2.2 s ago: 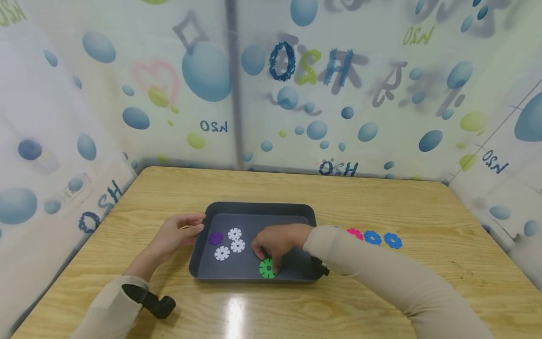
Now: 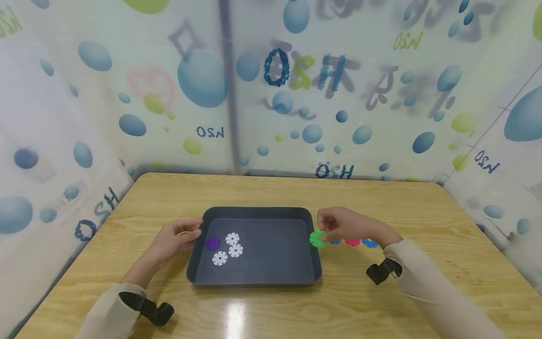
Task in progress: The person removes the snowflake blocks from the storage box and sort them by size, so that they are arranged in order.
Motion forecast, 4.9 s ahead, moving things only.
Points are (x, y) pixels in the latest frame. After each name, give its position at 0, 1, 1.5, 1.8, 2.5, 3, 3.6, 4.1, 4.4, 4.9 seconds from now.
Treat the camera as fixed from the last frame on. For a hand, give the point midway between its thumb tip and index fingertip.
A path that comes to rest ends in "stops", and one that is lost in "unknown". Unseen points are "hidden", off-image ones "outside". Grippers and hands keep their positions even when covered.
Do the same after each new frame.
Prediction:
green snowflake block: (318, 239) (382, 233) (397, 238) (407, 241) stops
right hand: (318, 236) (384, 230) unknown

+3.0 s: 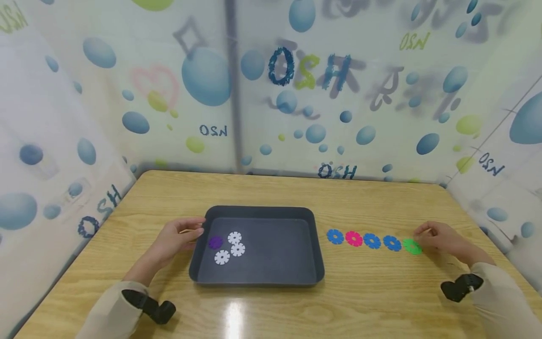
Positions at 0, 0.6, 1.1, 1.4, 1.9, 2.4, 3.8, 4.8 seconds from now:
right hand: (410, 236) (384, 219) (343, 222) (316, 223) (281, 228) (258, 234) (234, 250) (234, 249)

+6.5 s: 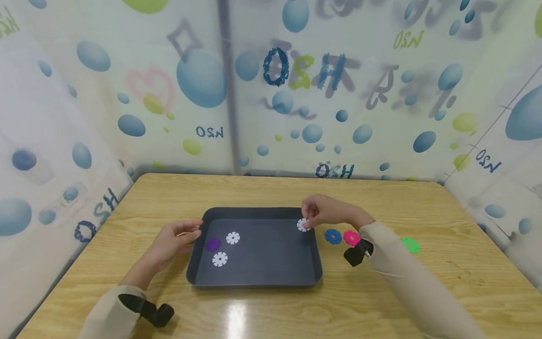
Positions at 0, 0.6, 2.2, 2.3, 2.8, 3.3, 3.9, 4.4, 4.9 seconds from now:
white snowflake block: (304, 225) (350, 225) (428, 246) stops
right hand: (301, 224) (348, 224) (427, 245) (426, 246) (425, 246) (421, 234) (367, 220) (327, 218) (292, 222)

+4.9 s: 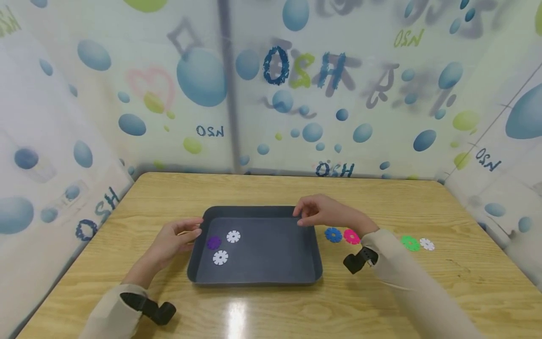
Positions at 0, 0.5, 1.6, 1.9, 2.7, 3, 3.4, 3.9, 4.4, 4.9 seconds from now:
white snowflake block: (234, 236) (234, 236) (234, 236) (233, 236) (234, 236) (234, 235) (238, 234) (246, 236) (255, 231) (282, 224)
right hand: (292, 221) (264, 220) (230, 234) (229, 236) (230, 236) (230, 236) (235, 232) (241, 234) (250, 229) (278, 220)

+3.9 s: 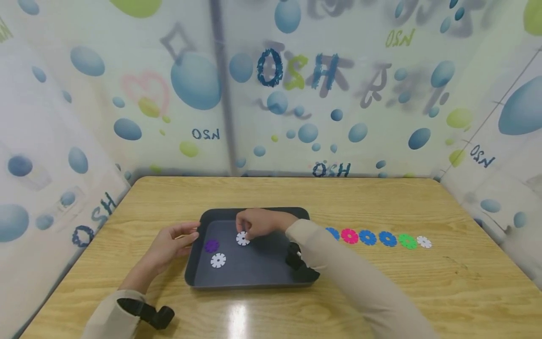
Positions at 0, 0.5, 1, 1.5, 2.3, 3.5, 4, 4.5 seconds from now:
white snowflake block: (243, 238) (251, 233) (278, 225) (312, 219) (373, 218) (438, 240) stops
right hand: (238, 236) (247, 230) (274, 221) (309, 217) (372, 216) (438, 238) (439, 241) unknown

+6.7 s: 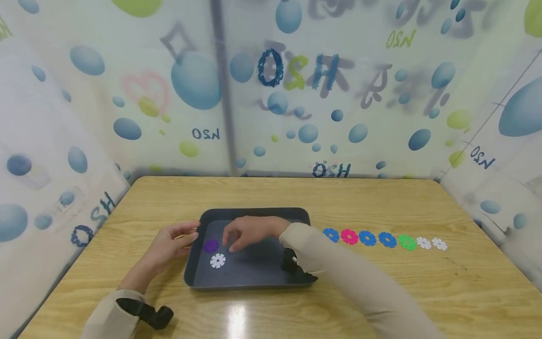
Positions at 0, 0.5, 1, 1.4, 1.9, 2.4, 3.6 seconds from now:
white snowflake block: (218, 260) (218, 260) (217, 260) (223, 261) (231, 251) (251, 236) (357, 219)
right hand: (223, 249) (214, 257) (212, 260) (219, 259) (227, 249) (248, 233) (355, 218)

